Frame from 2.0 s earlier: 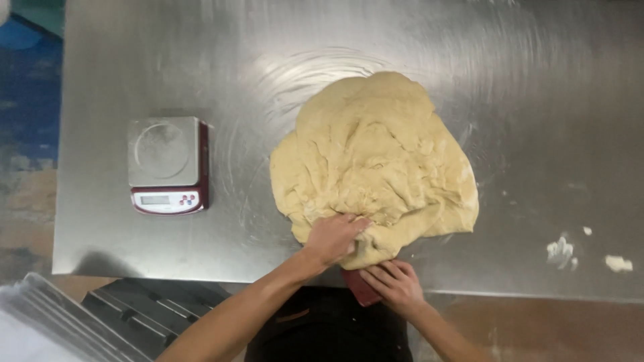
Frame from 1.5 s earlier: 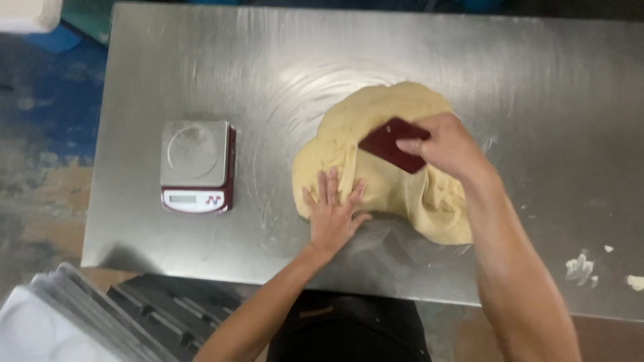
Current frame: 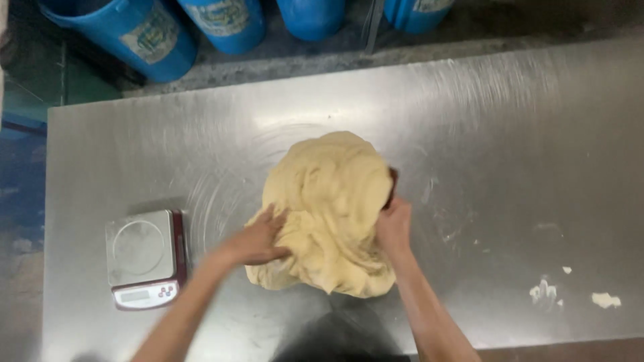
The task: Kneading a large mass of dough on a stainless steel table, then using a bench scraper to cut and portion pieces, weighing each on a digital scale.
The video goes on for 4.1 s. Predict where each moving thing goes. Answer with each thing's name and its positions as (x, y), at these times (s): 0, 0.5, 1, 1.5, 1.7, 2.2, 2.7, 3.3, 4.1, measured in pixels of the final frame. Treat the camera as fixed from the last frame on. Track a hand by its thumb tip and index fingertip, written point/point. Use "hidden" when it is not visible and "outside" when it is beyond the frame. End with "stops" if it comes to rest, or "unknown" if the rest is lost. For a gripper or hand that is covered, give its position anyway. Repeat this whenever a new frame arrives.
large mass of yellow dough: (327, 214) (315, 236) (310, 264) (304, 286) (306, 291) (298, 286) (282, 303) (358, 244) (358, 244)
dark red bench scraper: (390, 188) (331, 174) (283, 162) outside (446, 294) (358, 245) (284, 247) (501, 163) (458, 222)
left hand: (291, 252)/(282, 210) (361, 203)/(364, 166) (328, 303)/(321, 270) (285, 242)/(282, 214) (310, 268)/(304, 237) (258, 317)/(221, 293) unknown

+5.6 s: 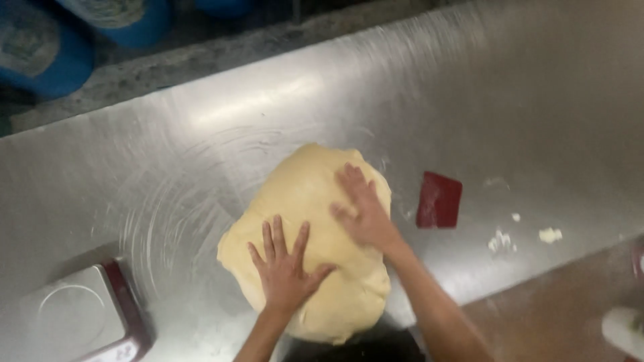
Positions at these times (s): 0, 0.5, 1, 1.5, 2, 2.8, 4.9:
large mass of yellow dough: (310, 239) (317, 252) (308, 235) (303, 233) stops
dark red bench scraper: (439, 200) (436, 208) (624, 281) (536, 241) (524, 296) (575, 298) hidden
small cream-colored lump: (549, 235) (549, 235) (549, 235) (511, 243) (482, 292) (469, 254) outside
left hand: (339, 268)/(307, 221) (340, 274)/(312, 218) (348, 237)/(332, 198) (456, 285)/(432, 265) (512, 320)/(465, 293) (484, 250)/(475, 241) outside
right hand: (338, 207)/(348, 174) (435, 194)/(450, 200) (619, 273)/(621, 264) (530, 231)/(530, 220) (503, 278)/(490, 263) (555, 288)/(543, 270) unknown

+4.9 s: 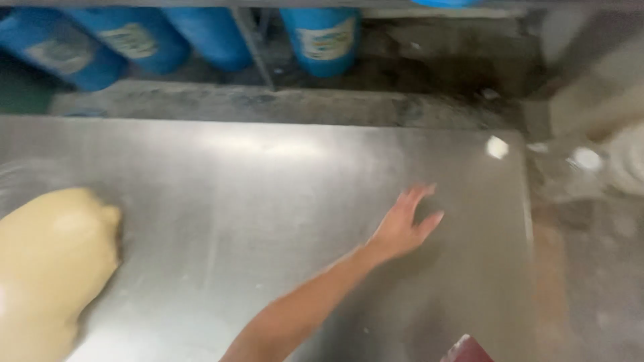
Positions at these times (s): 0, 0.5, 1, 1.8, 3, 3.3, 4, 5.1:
large mass of yellow dough: (50, 271) (50, 271) (60, 266) (36, 264) (41, 261) (59, 257) (69, 258) (69, 258)
left hand: (438, 219)/(430, 187) (24, 342)/(27, 334) (14, 313)/outside outside (22, 307)/(25, 261) (47, 296)/(44, 256) outside outside

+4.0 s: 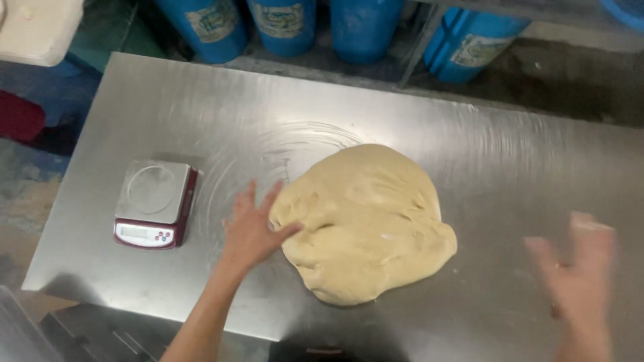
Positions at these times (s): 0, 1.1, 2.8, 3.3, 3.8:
dark red bench scraper: (560, 285) (560, 285) hidden (357, 243) (356, 239)
red and silver digital scale: (154, 203) (154, 203) (154, 203) (154, 203) (138, 195)
left hand: (313, 235)/(295, 190) (264, 194)/(223, 158) (426, 310)/(408, 268) (186, 252)/(153, 234) (171, 252)/(154, 228)
right hand: (522, 252)/(551, 227) (419, 237)/(444, 202) unknown

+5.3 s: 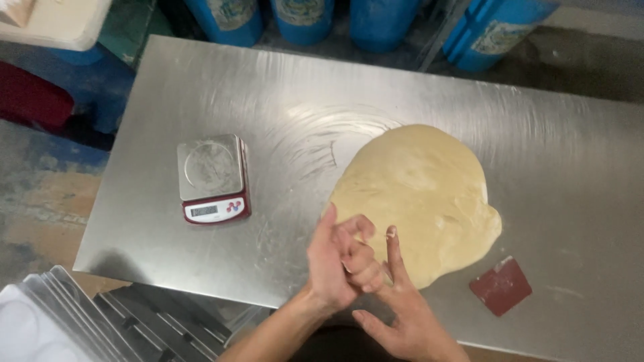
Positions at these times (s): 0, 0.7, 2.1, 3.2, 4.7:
left hand: (327, 209)/(361, 237) (389, 230)/(379, 214) outside outside (402, 330)/(394, 288)
right hand: (362, 314)/(356, 278) (394, 286)/(411, 252) (399, 332)/(426, 324) (430, 350)/(461, 340) (389, 274)/(390, 266)

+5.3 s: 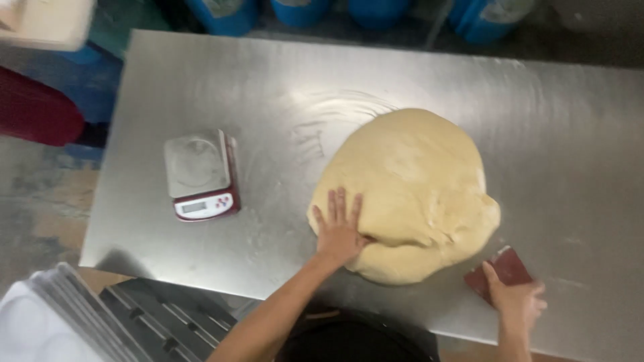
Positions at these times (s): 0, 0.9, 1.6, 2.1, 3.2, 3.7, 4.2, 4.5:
large mass of yellow dough: (404, 196) (389, 188) stops
dark red bench scraper: (499, 276) (284, 206) (279, 195) (311, 224) (199, 200) (240, 189) (322, 212) (286, 211)
red and silver digital scale: (202, 175) (202, 175) (202, 175) (208, 182) (219, 184) stops
small piece of yellow dough: hidden (275, 222) (235, 206) (165, 165) stops
left hand: (370, 236)/(352, 189) (299, 225)/(299, 219) (258, 215)/(252, 202) (214, 191)/(182, 147) (212, 188)/(200, 182) (205, 197)/(201, 191) (323, 216)/(322, 199) (224, 181)/(215, 180)
right hand: (484, 265)/(544, 283) (304, 210)/(312, 207) (295, 191)/(309, 186) (323, 217)/(335, 211) (237, 210)/(241, 196) (276, 198)/(269, 184) (337, 218)/(350, 204) (302, 209)/(313, 195)

